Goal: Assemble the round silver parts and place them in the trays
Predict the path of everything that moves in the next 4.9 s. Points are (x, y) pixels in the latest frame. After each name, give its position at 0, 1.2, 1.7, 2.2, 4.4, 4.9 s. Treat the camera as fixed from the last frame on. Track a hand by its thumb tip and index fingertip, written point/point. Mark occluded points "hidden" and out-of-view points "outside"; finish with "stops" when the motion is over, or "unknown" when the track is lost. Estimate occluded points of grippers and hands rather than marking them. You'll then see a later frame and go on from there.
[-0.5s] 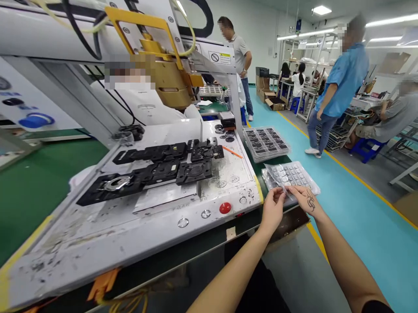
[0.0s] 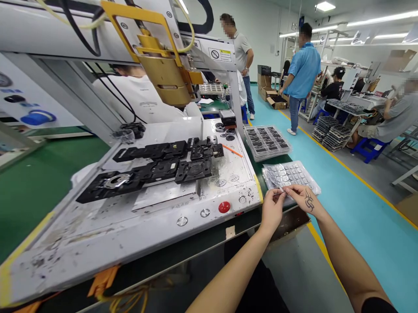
clear sheet of round silver discs: (282, 178) (282, 177) (299, 159) hidden (376, 149) (270, 265)
clear plastic sleeve: (276, 177) (275, 178) (277, 181) (276, 180) (283, 184) (285, 187)
left hand: (285, 193)/(283, 193) (284, 193)/(281, 196) (280, 196)/(278, 201) (287, 195)/(284, 199) (278, 197)/(279, 210) unknown
right hand: (285, 190)/(282, 191) (287, 182)/(287, 186) (312, 143)/(314, 141) unknown

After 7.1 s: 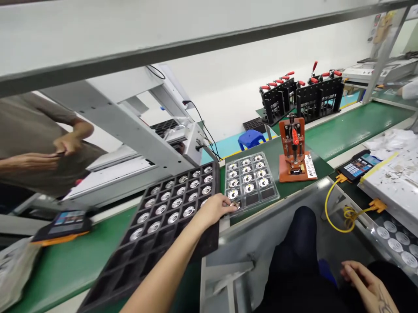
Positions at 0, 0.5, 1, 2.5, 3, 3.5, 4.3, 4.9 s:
round silver watch case: outside outside outside outside (399, 211) outside (394, 250) (387, 250)
round silver watch case: (234, 205) (327, 206) outside outside outside outside outside hidden
thin silver disc: hidden hidden hidden hidden outside outside outside (414, 273)
left hand: (236, 207)/(228, 208) (314, 198)/(320, 206) outside outside (401, 218)/(405, 201) (416, 256)/outside (407, 255)/(395, 237) (388, 246)/(392, 242)
right hand: (345, 270)/(341, 266) (361, 247)/(349, 227) (410, 245)/(414, 224) outside outside outside outside outside

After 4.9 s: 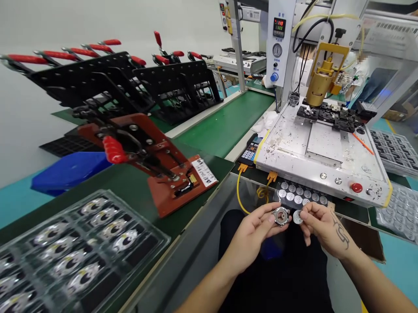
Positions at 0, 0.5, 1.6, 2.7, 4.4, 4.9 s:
round silver watch case: (281, 216) (283, 219) (283, 219) (270, 219) (177, 187) (173, 193)
round silver watch case: hidden hidden hidden (169, 194) (101, 216) hidden
thin silver disc: (298, 217) (285, 221) (283, 217) (271, 218) (177, 186) (173, 193)
left hand: (278, 215)/(283, 205) (280, 218)/(285, 207) (283, 225)/(285, 211) (270, 219)/(269, 217) (102, 222)/(101, 213) unknown
right hand: (300, 212)/(302, 220) (291, 217)/(295, 224) (287, 221)/(291, 219) (275, 227)/(264, 209) (183, 191)/(174, 184) (133, 98)/(158, 119)

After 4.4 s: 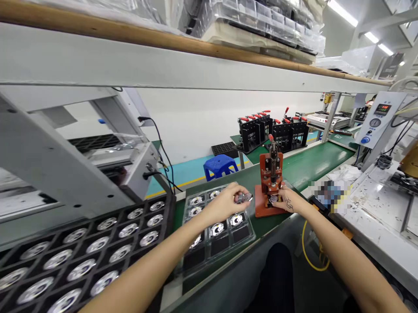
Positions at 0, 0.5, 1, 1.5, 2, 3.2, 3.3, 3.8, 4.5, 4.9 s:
round silver watch case: hidden hidden hidden hidden hidden (400, 193) (398, 192) (409, 172) (390, 203) (357, 238)
round silver watch case: (243, 198) (163, 202) outside hidden hidden hidden hidden hidden hidden hidden
round silver watch case: (236, 220) (236, 220) (236, 220) (236, 220) (236, 213) outside outside outside outside outside
red toggle press handle: (271, 139) (271, 139) (272, 165) (277, 169) stops
left hand: (251, 203)/(249, 197) (163, 204)/(163, 194) outside (152, 267)/(157, 270) (243, 221)/(241, 218) (399, 201)/(402, 186) (399, 199)/(399, 187) (415, 182)/(411, 172) (394, 215)/(393, 198) (357, 247)/(355, 226)
right hand: (274, 204)/(270, 196) (287, 146)/(285, 156) (282, 183)/(271, 178) (314, 227)/(304, 215) (349, 270)/(340, 257) outside outside (415, 204)/outside outside/(417, 195) outside

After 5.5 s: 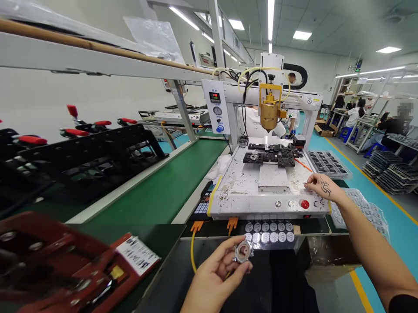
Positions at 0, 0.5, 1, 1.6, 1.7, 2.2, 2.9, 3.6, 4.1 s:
round silver watch case: (244, 251) (243, 268) (241, 276) (241, 281) (241, 281) (244, 280) (246, 280) (240, 271) (231, 274)
thin silver disc: (306, 185) (258, 248) (259, 263) (258, 273) (258, 274) (244, 281) (245, 281) (239, 270) (230, 274)
left hand: (248, 263)/(245, 240) (241, 269)/(244, 252) (231, 279)/(241, 261) (230, 284)/(241, 264) (230, 284)/(241, 265) (235, 282)/(244, 263) (240, 282)/(248, 262) (234, 279)/(228, 253) (229, 280)/(228, 284)
right hand: (303, 186)/(308, 187) (255, 248)/(258, 243) (258, 257)/(266, 264) (258, 265)/(268, 274) (258, 266)/(267, 274) (248, 272)/(255, 279) (249, 271)/(255, 278) (241, 273)/(244, 273) (231, 281)/(234, 270)

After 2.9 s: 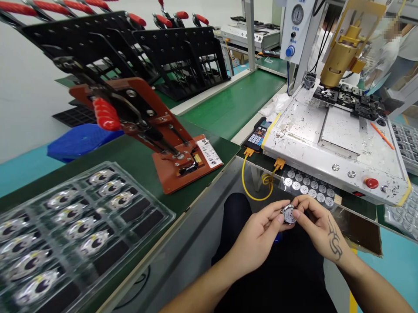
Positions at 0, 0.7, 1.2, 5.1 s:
round silver watch case: (289, 214) (285, 205) (279, 203) (185, 168)
thin silver disc: (289, 215) (285, 204) (279, 202) (185, 168)
left hand: (289, 214)/(294, 202) (282, 209)/(278, 185) (282, 208)/(277, 209) unknown
right hand: (295, 209)/(297, 217) (287, 207)/(287, 207) (280, 209)/(280, 201) unknown

